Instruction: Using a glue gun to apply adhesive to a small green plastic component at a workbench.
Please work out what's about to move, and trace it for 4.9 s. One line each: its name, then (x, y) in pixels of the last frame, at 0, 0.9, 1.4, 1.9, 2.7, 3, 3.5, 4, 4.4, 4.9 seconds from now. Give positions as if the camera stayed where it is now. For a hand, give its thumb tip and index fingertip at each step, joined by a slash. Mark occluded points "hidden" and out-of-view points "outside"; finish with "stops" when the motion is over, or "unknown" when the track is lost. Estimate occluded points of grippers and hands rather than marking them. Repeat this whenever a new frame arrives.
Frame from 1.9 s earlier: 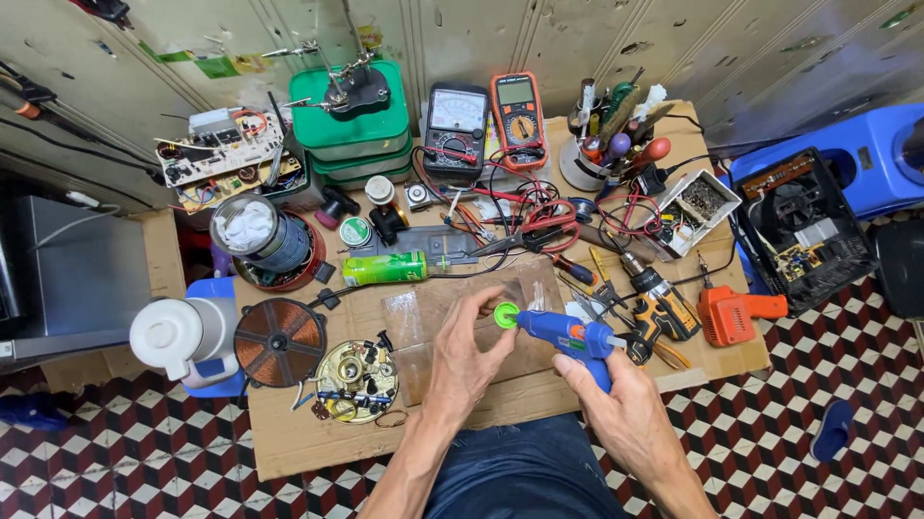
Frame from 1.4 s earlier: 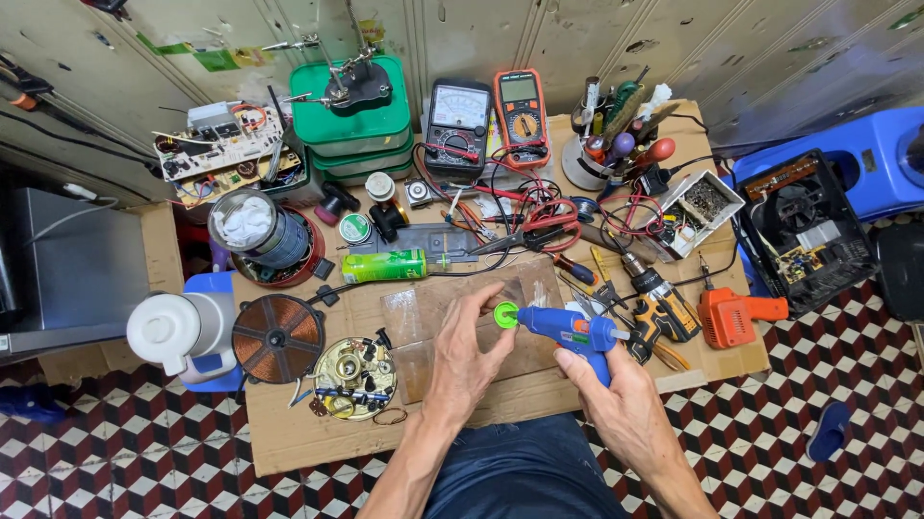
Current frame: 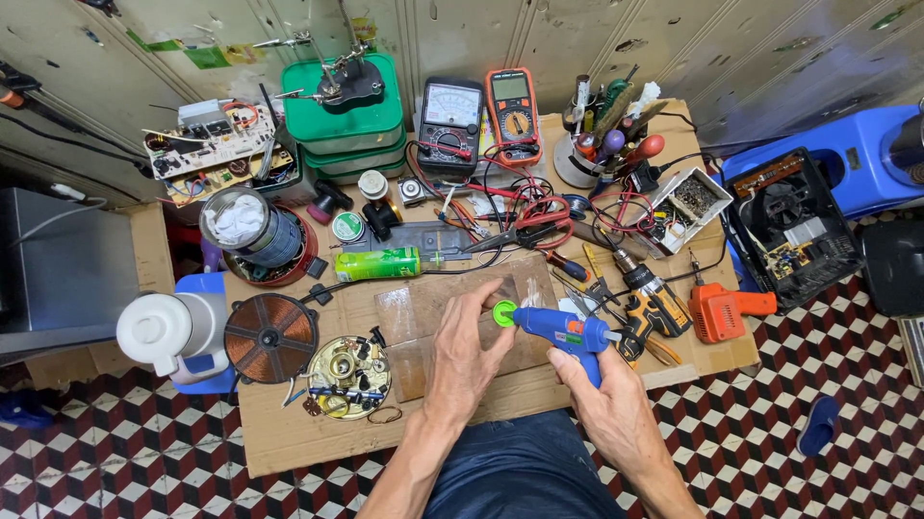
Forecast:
right hand: (558, 357)/(560, 351) (556, 356)/(568, 353) (555, 357)/(566, 351) (567, 356)/(573, 347) (557, 356)/(564, 339) (559, 358)/(573, 342) (560, 355)/(570, 331) (559, 355)/(569, 340) (554, 352)/(567, 336) (564, 358)/(574, 345)

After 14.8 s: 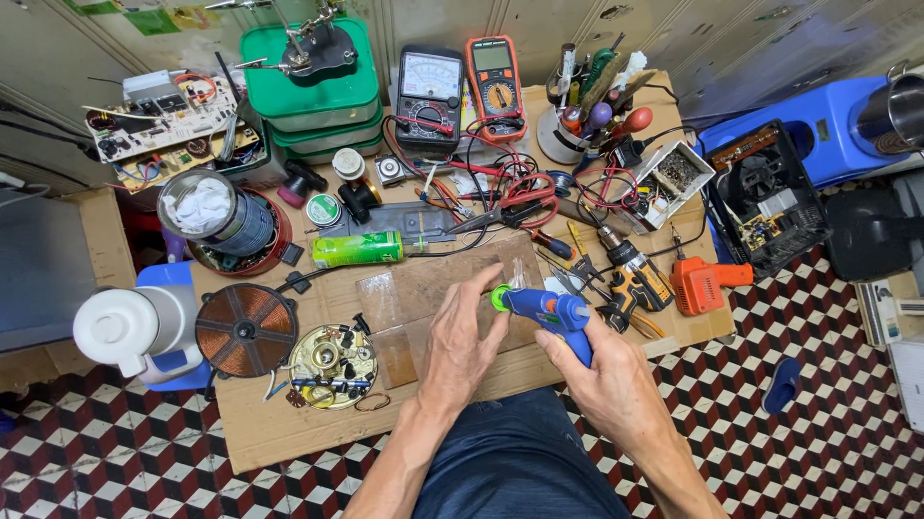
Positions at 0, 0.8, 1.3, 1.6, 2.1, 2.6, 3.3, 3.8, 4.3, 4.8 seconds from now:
blue hot glue gun: (554, 311) (570, 315) (571, 315) (565, 314) (552, 315) (564, 316) (568, 312) (571, 308) (588, 313) (592, 315)
small green plastic cap: (500, 298) (501, 294) (499, 294) (501, 295) (501, 298) (501, 293) (500, 294) (504, 298) (523, 309) (537, 311)
left hand: (503, 315)/(496, 265) (504, 313)/(494, 264) (501, 313)/(490, 266) (504, 314)/(493, 267) (504, 317)/(499, 269) (503, 314)/(494, 265) (505, 310)/(492, 265) (509, 316)/(498, 267) (521, 334)/(513, 291) (535, 336)/(530, 297)
right hand: (545, 339)/(559, 320) (558, 340)/(566, 318) (558, 342)/(567, 320) (554, 341)/(564, 319) (542, 342)/(556, 321) (554, 344)/(563, 326) (555, 338)/(569, 317) (557, 338)/(561, 330) (598, 325)/(568, 333) (606, 328)/(574, 331)

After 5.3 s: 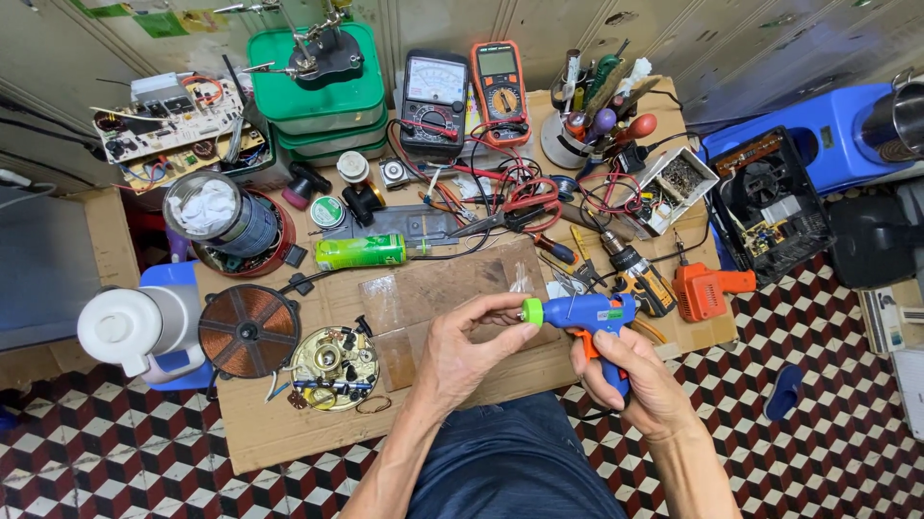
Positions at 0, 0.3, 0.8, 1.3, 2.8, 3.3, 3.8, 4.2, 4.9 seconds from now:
blue hot glue gun: (593, 317) (592, 315) (585, 320) (583, 335) (698, 279) (702, 286) stops
small green plastic cap: (533, 311) (528, 311) (513, 313) (505, 310) (483, 259) (461, 260) (444, 280) (484, 269) (522, 264)
left hand: (531, 334)/(527, 301) (527, 335)/(523, 298) (520, 346)/(508, 285) (506, 332)/(506, 293) (496, 279)/(488, 242) (474, 278)/(459, 244) (459, 295)/(441, 264) (490, 285)/(473, 251) (534, 287)/(520, 237)
right hand: (603, 334)/(580, 359) (602, 331)/(580, 359) (583, 342)/(568, 363) (574, 362)/(572, 342) (678, 296)/(719, 284) (582, 267)/(584, 258) (542, 264)/(543, 264) (541, 272)/(546, 276) (609, 294)/(605, 268)

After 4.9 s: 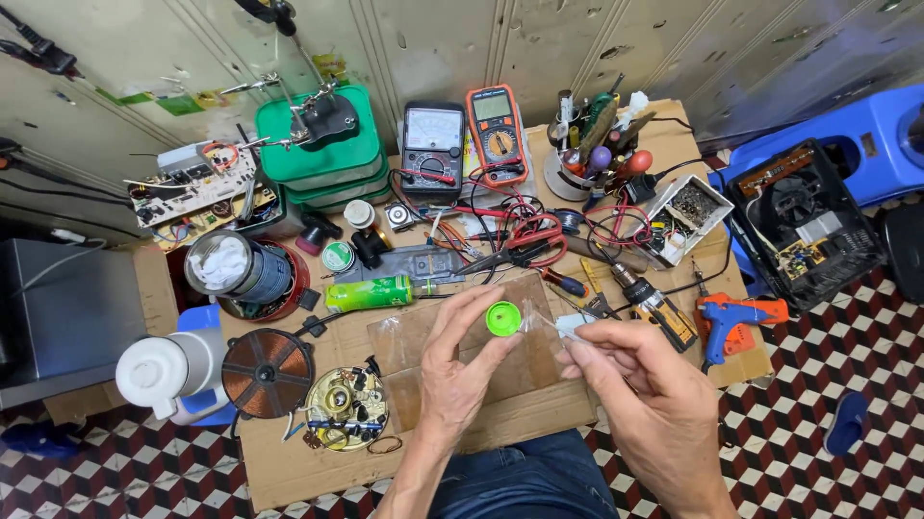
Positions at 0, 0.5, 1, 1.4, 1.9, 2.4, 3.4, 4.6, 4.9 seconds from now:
small green plastic cap: (502, 319) (500, 331) (508, 335) (517, 339) (568, 334) (582, 329) (556, 339) (526, 338) (525, 338)
thin metal pin: (547, 321) (520, 340) (517, 339) (532, 337) (548, 335) (563, 333) hidden hidden hidden
left hand: (515, 342)/(499, 293) (511, 353)/(494, 307) (518, 357)/(502, 312) (525, 362)/(511, 315) (548, 369)/(524, 309) (553, 364)/(544, 329) (534, 351)/(535, 340) (503, 345)/(512, 335) (514, 361)/(501, 307)
right hand: (583, 355)/(579, 328) (540, 355)/(537, 334) (532, 351)/(533, 334) (534, 354)/(532, 325) (560, 355)/(576, 309) (586, 352)/(605, 306) (551, 361)/(580, 330) (518, 359)/(537, 339) (516, 357)/(540, 338)

